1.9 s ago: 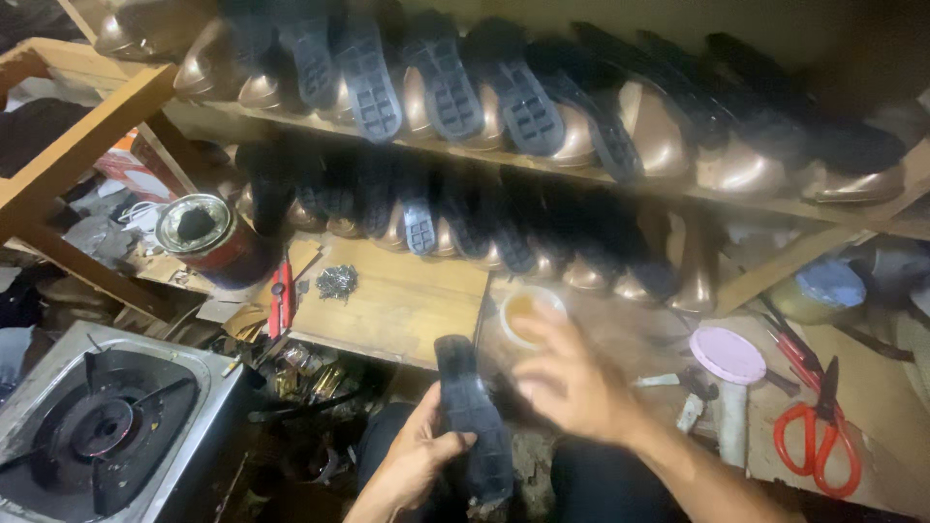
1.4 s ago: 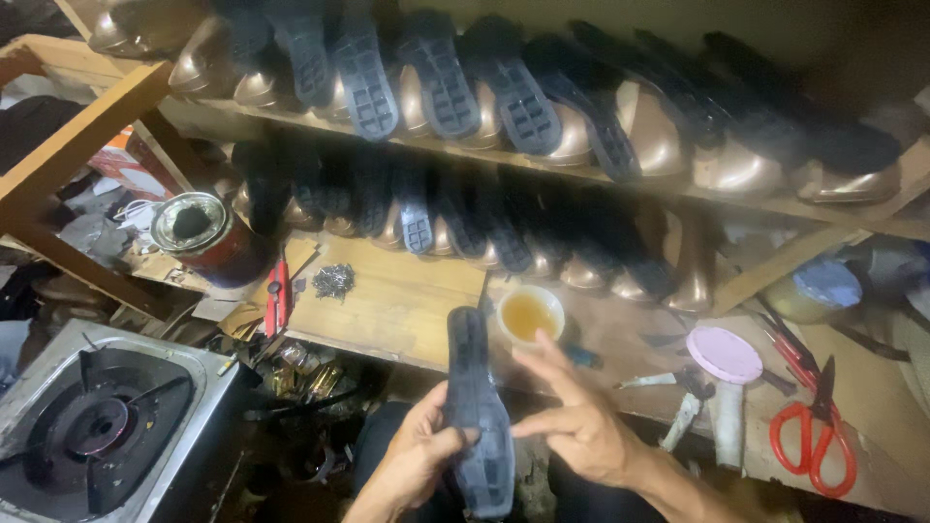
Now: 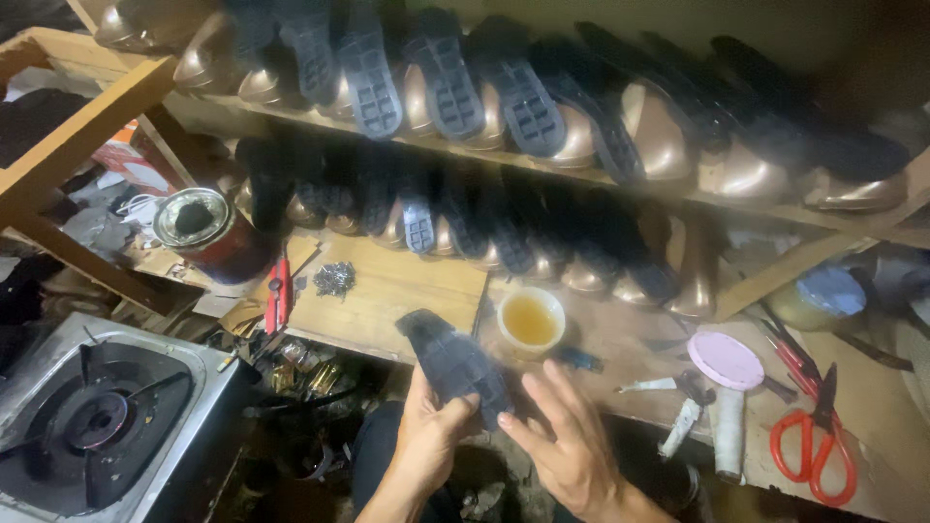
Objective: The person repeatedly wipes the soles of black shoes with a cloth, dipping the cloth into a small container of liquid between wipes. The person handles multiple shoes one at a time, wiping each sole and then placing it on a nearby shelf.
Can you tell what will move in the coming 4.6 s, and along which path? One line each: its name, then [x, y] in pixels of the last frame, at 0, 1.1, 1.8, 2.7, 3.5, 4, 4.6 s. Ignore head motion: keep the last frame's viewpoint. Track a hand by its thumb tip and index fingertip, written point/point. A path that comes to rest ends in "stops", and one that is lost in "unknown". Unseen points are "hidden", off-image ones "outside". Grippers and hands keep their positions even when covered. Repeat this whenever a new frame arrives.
black rubber shoe sole: [453, 366] [514, 445] [529, 432] [179, 155] [151, 15] stops
black rubber shoe sole: [253, 26] [253, 26] [253, 26] [253, 26] [253, 26] [253, 26] [210, 45]
left hand: [470, 399]/[457, 346] [401, 424]/[425, 402] [459, 457]/[472, 448] [89, 171]/[55, 126] [133, 30]/[104, 4] [169, 45]/[127, 19] [200, 81]/[200, 54]
right hand: [527, 426]/[500, 416] [591, 434]/[568, 367] [571, 400]/[559, 341] [580, 376]/[591, 341] [580, 386]/[587, 359] [580, 386]/[586, 361] [577, 379]/[580, 359]

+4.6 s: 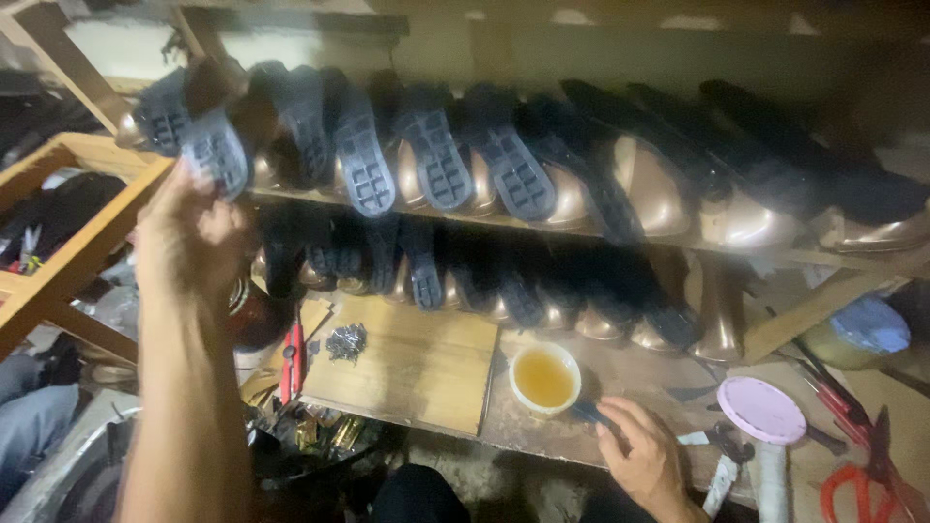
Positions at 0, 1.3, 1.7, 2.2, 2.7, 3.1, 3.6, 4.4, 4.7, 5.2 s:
black rubber shoe sole: [215, 138] [431, 490] [443, 492] [508, 503] [505, 494] [489, 469] [482, 477] [505, 486] [479, 451] [494, 475]
left hand: [208, 171]/[209, 145] [423, 480]/[440, 467] [439, 482]/[451, 476] [503, 499]/[519, 480] [491, 466]/[509, 456] [472, 458]/[490, 444] [494, 510]/[496, 460] [498, 501]/[507, 441] [481, 464]/[479, 428] outside/[499, 489]
right hand: [604, 427]/[604, 405] [517, 462]/[516, 410] [532, 409]/[544, 381] [557, 482]/[530, 455] [552, 498]/[528, 490] outside/[515, 452] [546, 427]/[554, 423] [560, 502]/[524, 493] outside/[531, 515] [568, 491]/[564, 414]

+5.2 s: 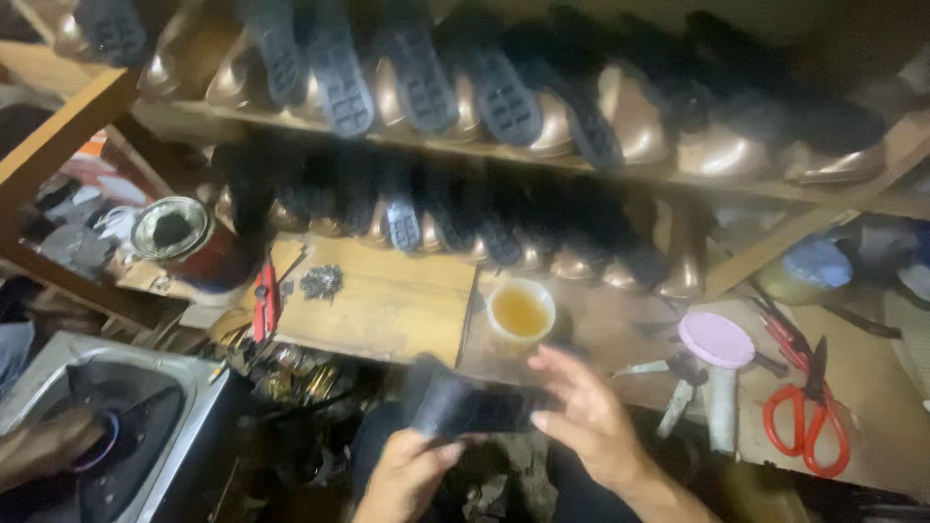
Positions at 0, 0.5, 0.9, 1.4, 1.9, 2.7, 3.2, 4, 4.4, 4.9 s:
black rubber shoe sole: [472, 407] [498, 436] [480, 431] [498, 428] [479, 414] [491, 436] [482, 409] [496, 422] [489, 447] [388, 234]
left hand: [457, 452]/[476, 420] [485, 471]/[496, 418] [470, 445]/[479, 398] [484, 442]/[507, 393] [468, 410]/[475, 378] [477, 452]/[497, 401] [476, 438]/[482, 361] [467, 470]/[475, 431] [448, 446]/[464, 416] [450, 408]/[444, 387]
right hand: [542, 417]/[539, 350] [516, 398]/[495, 357] [519, 343]/[527, 325] [526, 400]/[504, 366] [528, 395]/[513, 398] [526, 418]/[489, 384] [535, 406]/[500, 401] [541, 421]/[509, 395] [547, 441]/[489, 396] [440, 236]/[420, 150]

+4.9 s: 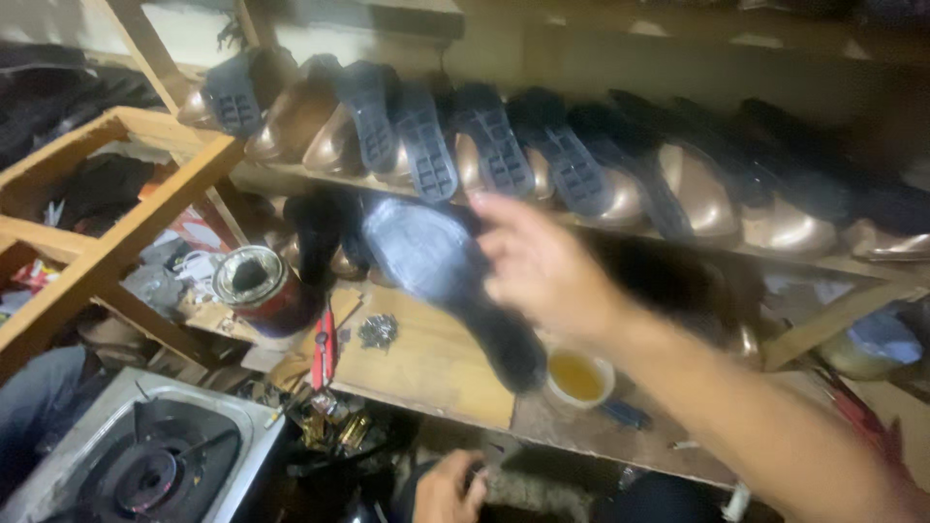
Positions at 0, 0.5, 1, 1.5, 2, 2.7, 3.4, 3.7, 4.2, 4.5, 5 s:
black rubber shoe sole: [453, 291] [297, 99] [270, 88] [276, 100] stops
black rubber shoe sole: [371, 116] [371, 116] [371, 116] [358, 93] [400, 474] [501, 488] [534, 507] [540, 490] [529, 491] [526, 482] [520, 486]
left hand: [489, 469]/[482, 445] [465, 445]/[461, 431] [485, 457]/[480, 449] [480, 446]/[479, 442] [369, 438]/[389, 410] [483, 486]/[497, 464] [511, 478]/[531, 460] [516, 469]/[536, 452] [509, 472]/[531, 459] [496, 448]/[518, 439] [519, 498]/[523, 464]
right hand: [503, 295]/[485, 212] [282, 45]/[294, 17] [285, 68]/[264, 51] [372, 153]/[352, 123] outside/[463, 516] [578, 426]/[592, 437] [580, 515]/[550, 509] [583, 496]/[556, 482] [580, 466]/[558, 474] [573, 489]/[545, 496] [564, 447]/[561, 406]

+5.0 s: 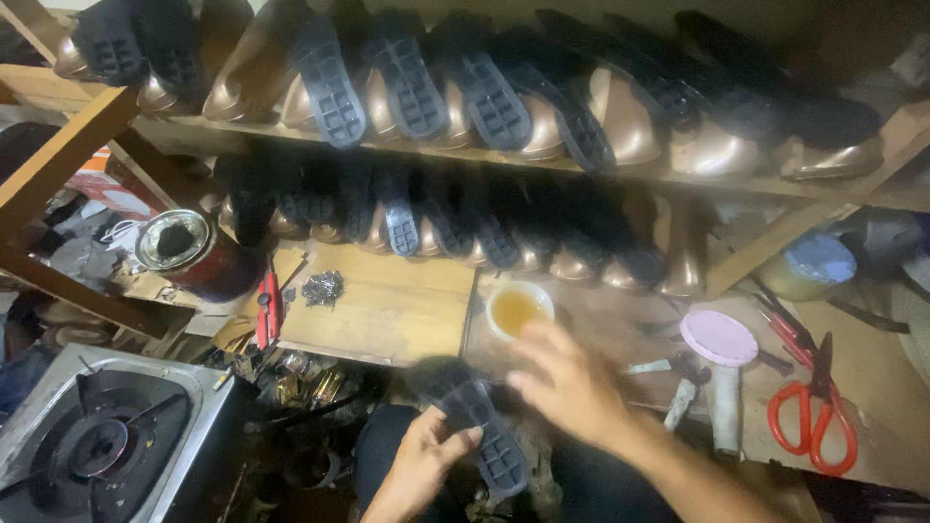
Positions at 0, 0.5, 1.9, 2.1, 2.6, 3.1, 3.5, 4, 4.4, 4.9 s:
black rubber shoe sole: [472, 423] [478, 427] [440, 364] [464, 400] [491, 432] [481, 428] [496, 430] [482, 398] [483, 424] [491, 423]
left hand: [477, 434]/[482, 403] [479, 446]/[488, 398] [475, 402]/[457, 361] [458, 453]/[471, 408] [487, 451]/[490, 398] [471, 437]/[486, 381] [481, 446]/[501, 391] [478, 417]/[483, 373] [480, 450]/[489, 392] [484, 452]/[494, 388]
right hand: [518, 384]/[516, 347] [520, 414]/[496, 386] [512, 418]/[517, 367] [534, 398]/[534, 327] [495, 373]/[491, 341] [526, 362]/[528, 360] [525, 385]/[505, 368] [516, 433]/[501, 391] [517, 414]/[485, 387] [526, 405]/[501, 395]

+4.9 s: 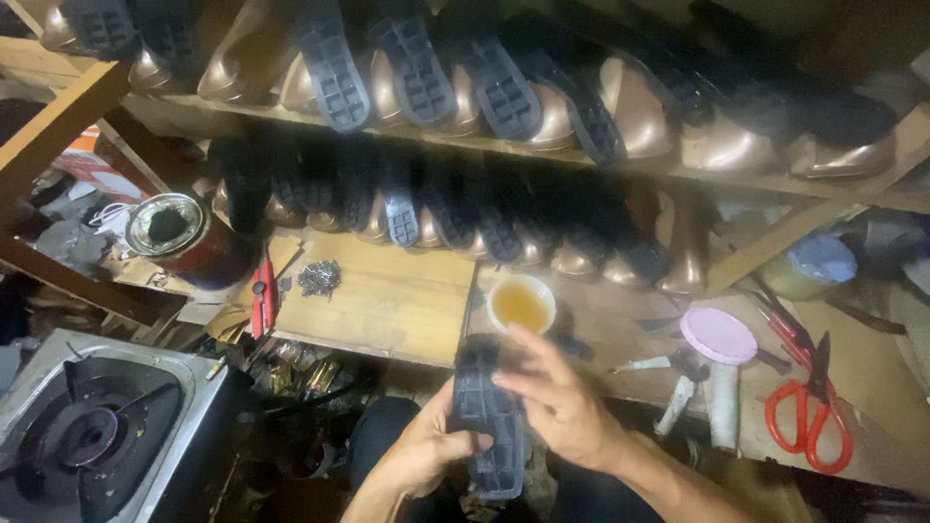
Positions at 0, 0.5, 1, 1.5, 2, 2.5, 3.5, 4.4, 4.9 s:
black rubber shoe sole: [488, 417] [472, 377] [445, 359] [467, 381] [471, 400] [499, 461] [360, 285] [215, 19] [222, 2]
left hand: [480, 446]/[492, 382] [477, 408]/[474, 351] [467, 385]/[447, 348] [483, 408]/[468, 355] [357, 392]/[439, 372] [417, 484]/[442, 461] [346, 321]/[336, 276] outside [345, 64]/[285, 12]
right hand: [523, 399]/[499, 389] [530, 410]/[498, 400] [524, 418]/[499, 405] [540, 416]/[527, 383] [544, 419]/[534, 355] [560, 411]/[511, 359] [560, 360]/[567, 316] [572, 381]/[572, 351] [566, 370]/[566, 345]

